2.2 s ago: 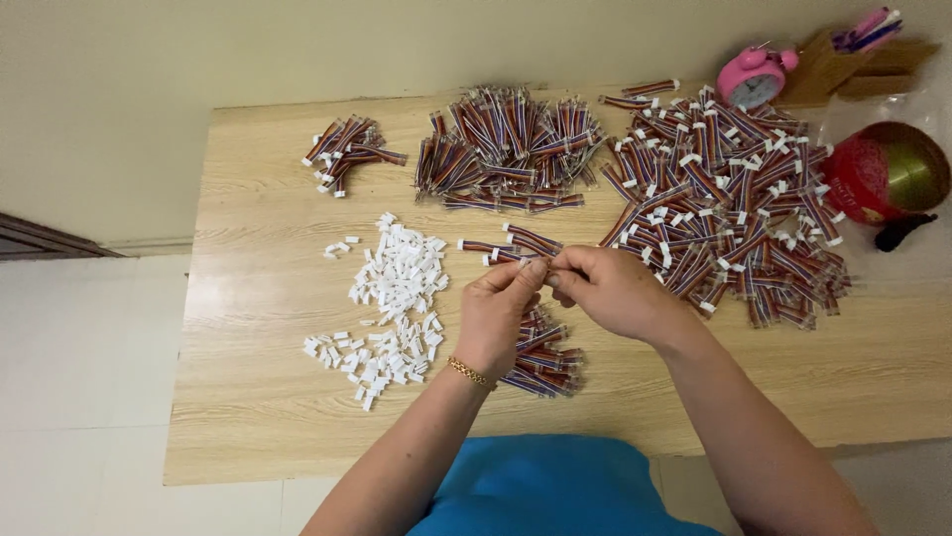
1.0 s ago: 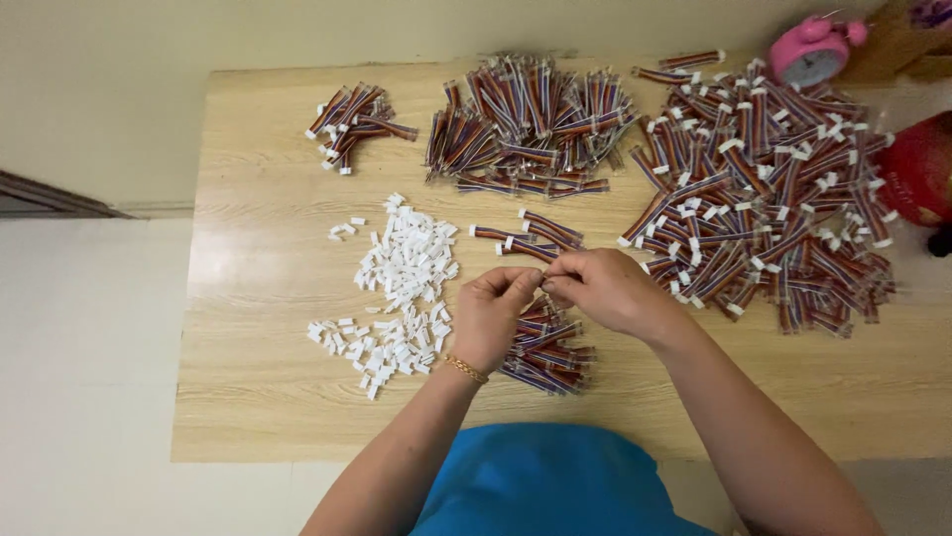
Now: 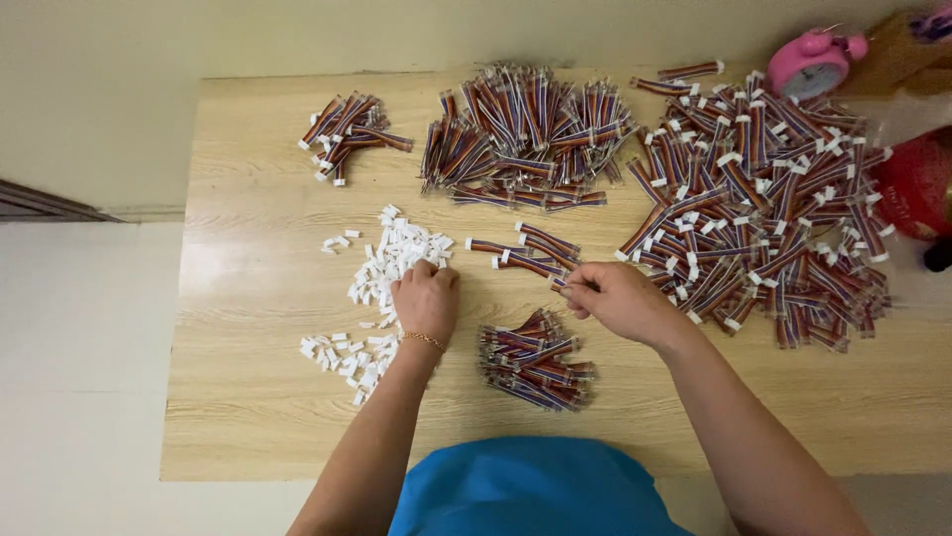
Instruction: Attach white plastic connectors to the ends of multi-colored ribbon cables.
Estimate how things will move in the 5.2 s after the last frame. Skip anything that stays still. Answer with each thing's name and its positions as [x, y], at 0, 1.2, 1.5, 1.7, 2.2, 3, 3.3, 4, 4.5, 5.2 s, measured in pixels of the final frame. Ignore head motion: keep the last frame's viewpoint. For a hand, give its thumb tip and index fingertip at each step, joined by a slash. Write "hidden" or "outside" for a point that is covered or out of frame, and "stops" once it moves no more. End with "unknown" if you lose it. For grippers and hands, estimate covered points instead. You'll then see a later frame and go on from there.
multi-colored ribbon cable: [574, 287] [593, 278] [589, 287] [586, 287] [584, 294] [594, 296] stops
white plastic connector: hidden [531, 262] [534, 263] [538, 267] [543, 272] [554, 277] stops
left hand: [455, 279]/[454, 279] [536, 272]/[533, 235] [525, 265]/[536, 241] [527, 263]/[542, 250] [528, 260]/[546, 251] [535, 264]/[552, 254] [535, 264]/[553, 254] [541, 274]/[554, 261] [541, 274]/[551, 283] [546, 281]/[557, 278]
right hand: [571, 295]/[568, 303] [587, 277]/[582, 288] [584, 289]/[582, 305] [585, 292]/[580, 305] [584, 304]/[584, 318] [591, 312]/[593, 319] [597, 311]/[600, 319] [597, 319]/[598, 331] stops

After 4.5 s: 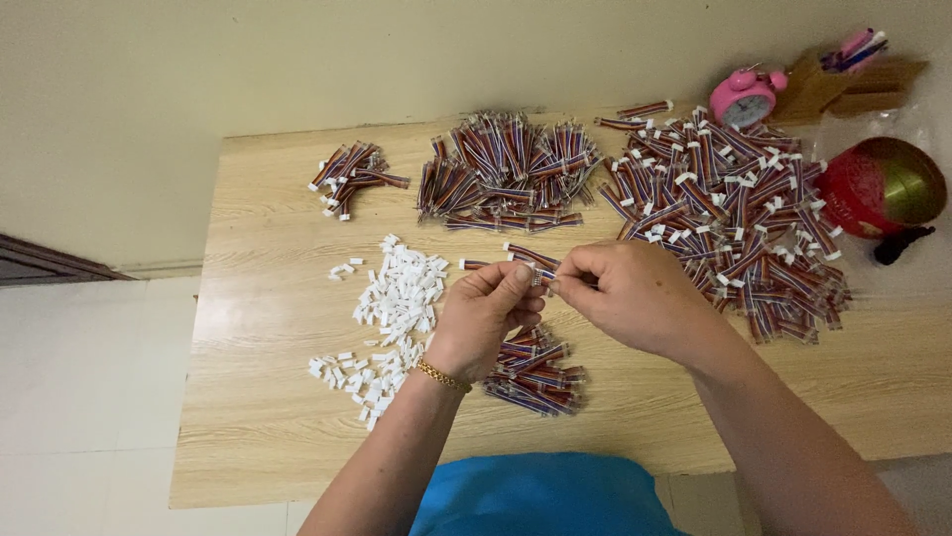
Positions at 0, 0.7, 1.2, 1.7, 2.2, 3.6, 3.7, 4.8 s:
left hand: [522, 268]/[531, 276] [526, 274]/[536, 272] [527, 275]/[536, 272] [533, 279]/[543, 272] [528, 279]/[539, 271] [541, 286]/[550, 280] [541, 289]/[551, 284] [541, 298]/[551, 290]

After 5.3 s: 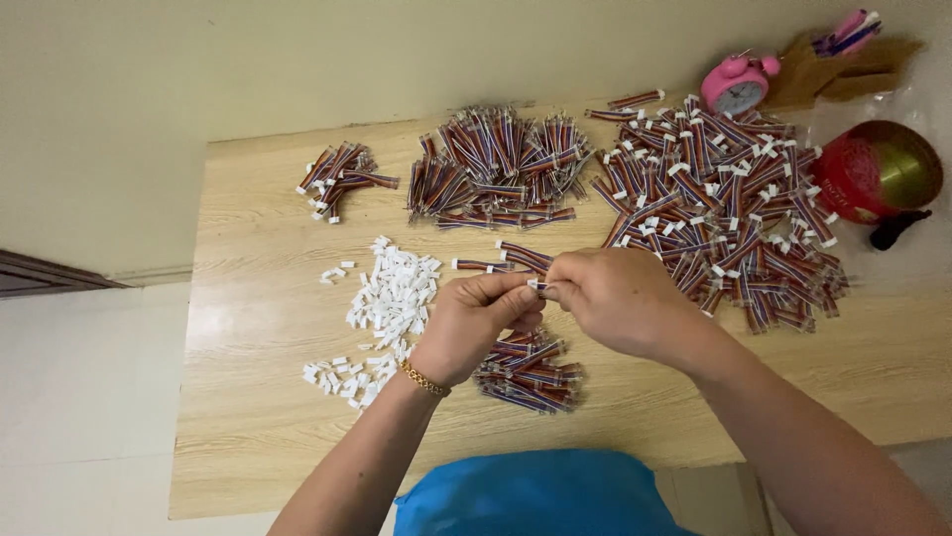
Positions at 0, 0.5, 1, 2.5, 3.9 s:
multi-colored ribbon cable: [553, 287] [553, 289] [556, 283] [562, 280] [562, 239]
white plastic connector: [533, 284] [534, 286] [520, 277] [532, 278] [506, 258]
left hand: [526, 290]/[538, 278] [527, 294]/[536, 283] [510, 279]/[522, 270] [525, 285]/[535, 274] [495, 260]/[503, 259]
right hand: [560, 287]/[566, 303] [566, 290]/[557, 309] [551, 261]/[541, 261] [557, 285]/[558, 290] [558, 275]/[549, 254]

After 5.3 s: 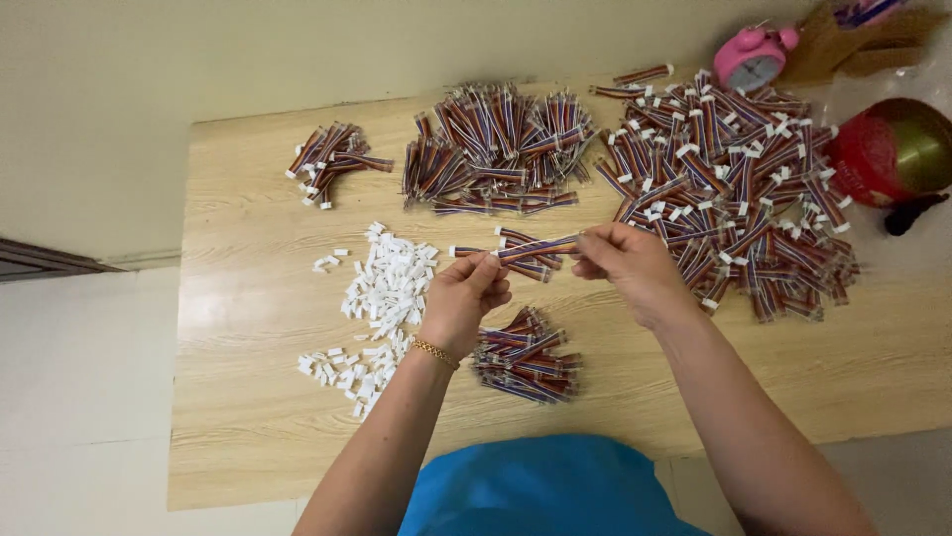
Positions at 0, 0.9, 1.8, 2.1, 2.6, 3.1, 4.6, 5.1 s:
multi-colored ribbon cable: hidden hidden [519, 252] [516, 260] [532, 265] [531, 272] [553, 300] [553, 291]
left hand: [491, 259]/[496, 260] [493, 328]/[491, 313] [543, 261]/[547, 266] [534, 254]/[538, 275] [509, 251]/[520, 259] [522, 256]/[526, 269] [529, 269]/[536, 264] [531, 278]/[531, 265]
right hand: [579, 240]/[582, 242] [557, 339]/[555, 313] [547, 263]/[546, 256] [551, 272]/[548, 262] [571, 277]/[569, 269] [563, 280]/[546, 262] [546, 295]/[540, 304] [541, 282]/[533, 288]

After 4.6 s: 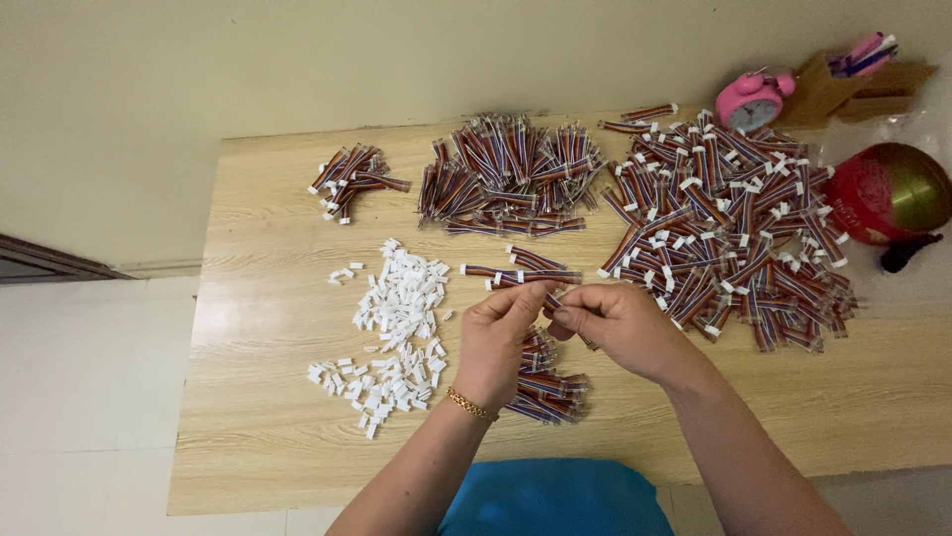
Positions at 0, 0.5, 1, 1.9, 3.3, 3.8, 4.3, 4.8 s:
multi-colored ribbon cable: [568, 319] [568, 309] [564, 304] [560, 300] [538, 304] [555, 297] [584, 312] [588, 309]
white plastic connector: [448, 314] [448, 314] [448, 314] [448, 314] hidden [529, 292] [550, 295] [558, 295]
left hand: [545, 287]/[552, 283] [547, 296]/[546, 284] [541, 296]/[543, 289] [539, 298]/[545, 295] [477, 311]/[476, 303] [525, 301]/[526, 276] [539, 292]/[549, 276] [544, 288]/[559, 273]
right hand: [561, 313]/[555, 322] [557, 301]/[548, 305] [557, 307]/[548, 310] [554, 304]/[544, 314] [533, 304]/[530, 313] [552, 299]/[548, 310] [584, 320]/[581, 335] [593, 323]/[592, 337]

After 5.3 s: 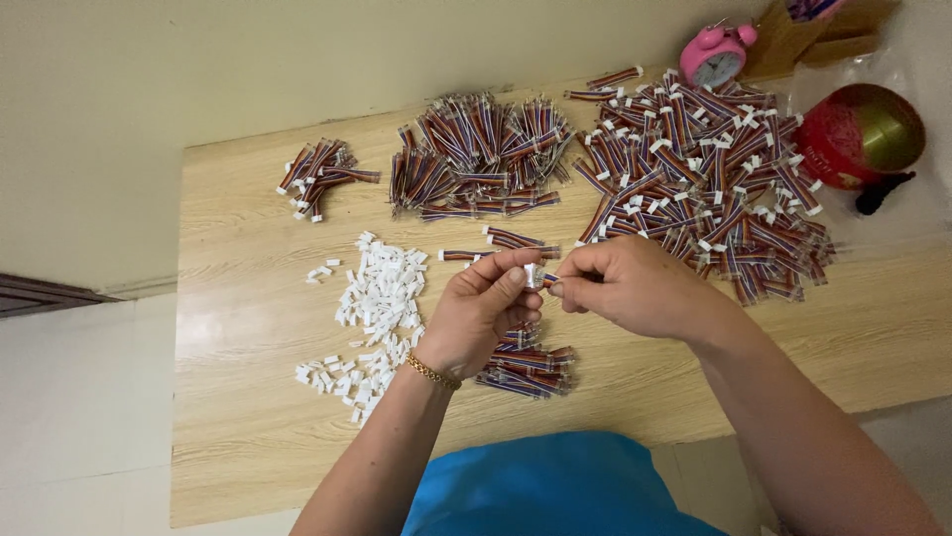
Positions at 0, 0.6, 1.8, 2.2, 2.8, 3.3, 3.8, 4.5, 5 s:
left hand: [519, 269]/[533, 255] [519, 268]/[533, 255] [522, 277]/[535, 261] [523, 275]/[535, 267] stops

